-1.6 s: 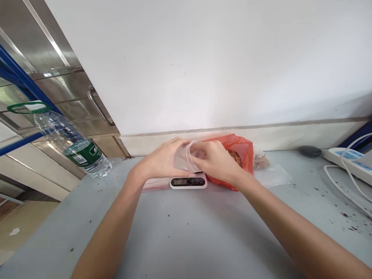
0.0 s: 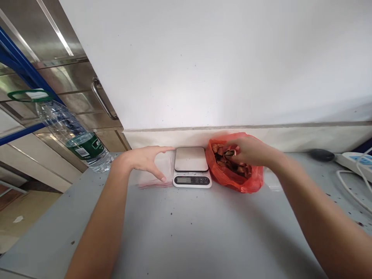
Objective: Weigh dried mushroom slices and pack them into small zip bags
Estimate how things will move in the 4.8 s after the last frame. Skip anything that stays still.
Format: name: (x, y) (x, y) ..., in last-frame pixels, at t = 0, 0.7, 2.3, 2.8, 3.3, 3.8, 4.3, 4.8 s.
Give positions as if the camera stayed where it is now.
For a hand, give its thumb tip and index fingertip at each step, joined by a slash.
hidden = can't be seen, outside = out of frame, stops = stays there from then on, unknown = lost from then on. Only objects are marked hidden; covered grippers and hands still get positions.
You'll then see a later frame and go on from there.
small clear zip bag: (162, 164) (164, 164) (162, 163) (163, 164) (164, 166) (165, 166) (166, 163) (176, 159)
bunch of brown dried mushroom slices: (231, 153) (235, 156) (193, 159) (193, 159) (193, 159) (191, 158) (192, 160) (193, 152)
left hand: (168, 181)/(174, 148) (175, 181)/(176, 150) (170, 177)/(172, 151) (170, 178)/(171, 151) (170, 184)/(172, 151) (173, 187)/(171, 153) (175, 182)/(175, 147) (188, 176)/(184, 138)
right hand: (236, 159)/(223, 155) (241, 163)/(230, 163) (216, 154)/(218, 157) (225, 164)/(227, 164) (217, 155)/(221, 155) (185, 163)/(186, 158) (197, 167)/(190, 166) (194, 161)/(188, 156)

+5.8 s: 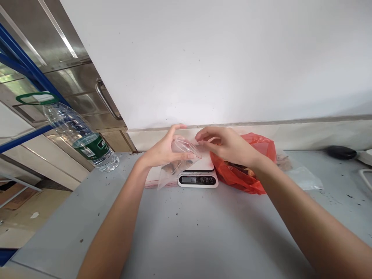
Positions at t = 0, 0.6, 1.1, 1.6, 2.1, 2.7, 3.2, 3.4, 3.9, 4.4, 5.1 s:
small clear zip bag: (180, 159) (203, 173) (211, 162) (203, 157) (204, 154) (203, 161) (203, 159) (201, 160) (200, 162) (199, 164) (209, 157)
bunch of brown dried mushroom slices: (177, 164) (211, 189) (214, 175) (206, 166) (207, 164) (203, 172) (203, 168) (198, 169) (199, 170) (201, 176) (208, 165)
left hand: (198, 156)/(186, 128) (198, 133)/(198, 128) (204, 145)/(191, 144) (191, 136)/(185, 140) (192, 137)/(188, 146) (198, 140)/(197, 145) (199, 142)/(196, 146) (196, 140)/(193, 147) (197, 146)/(196, 153) (195, 145)/(192, 153) (199, 142)/(200, 150)
right hand: (200, 144)/(195, 145) (216, 140)/(220, 146) (216, 144)/(232, 145) (219, 142)/(226, 137) (218, 147)/(238, 150) (215, 154)/(224, 155) (217, 154)/(228, 157) (212, 158)/(218, 157) (212, 153)/(220, 157) (210, 152)/(219, 158) (211, 147)/(225, 153)

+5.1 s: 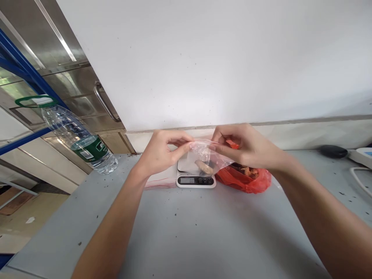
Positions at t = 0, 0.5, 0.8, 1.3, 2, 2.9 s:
small clear zip bag: (205, 157) (202, 159) (206, 155) (252, 160) (295, 166) (295, 166)
bunch of brown dried mushroom slices: (205, 165) (201, 170) (197, 167) hidden hidden hidden
left hand: (196, 143)/(197, 150) (194, 142)/(196, 150) (201, 133)/(204, 136) (231, 146)/(237, 152) (240, 177)/(245, 183) (211, 161)/(214, 170)
right hand: (208, 147)/(221, 154) (205, 147)/(214, 156) (212, 151)/(227, 155) unknown

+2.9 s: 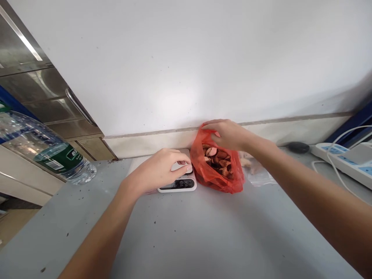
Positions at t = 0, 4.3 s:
left hand: (187, 166)/(191, 174) (154, 170)/(158, 159)

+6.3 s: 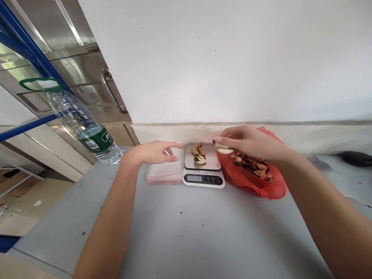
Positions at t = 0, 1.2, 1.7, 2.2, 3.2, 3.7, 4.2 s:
pale round mushroom slice: (224, 148) (215, 153) (228, 149) (239, 154) hidden hidden hidden
left hand: (179, 158)/(180, 148) (203, 161)/(204, 155) (190, 159)/(192, 150) (185, 161)/(189, 150) (185, 162)/(187, 149) (172, 171)/(173, 161) (167, 176)/(168, 172)
right hand: (209, 142)/(219, 151) (217, 162)/(209, 152) (228, 157)/(224, 152) (246, 166)/(245, 163) (216, 160)/(205, 149) (215, 147)/(213, 147) (209, 148)/(212, 151)

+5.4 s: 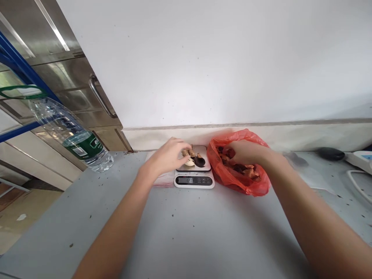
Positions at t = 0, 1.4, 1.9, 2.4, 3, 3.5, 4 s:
small dark mushroom piece: hidden hidden (233, 153) (234, 149) (205, 160) stops
left hand: (188, 156)/(191, 156) (214, 153)/(219, 155) (204, 156)/(209, 163) (200, 154)/(203, 160) (175, 161)/(176, 161) (159, 180)/(161, 175) (158, 167)/(158, 166)
right hand: (232, 164)/(237, 162) (240, 158)/(243, 153) (241, 161)/(234, 156) (238, 153)/(237, 152) (208, 158)/(204, 160) (201, 151)/(201, 154) (198, 150)/(197, 152)

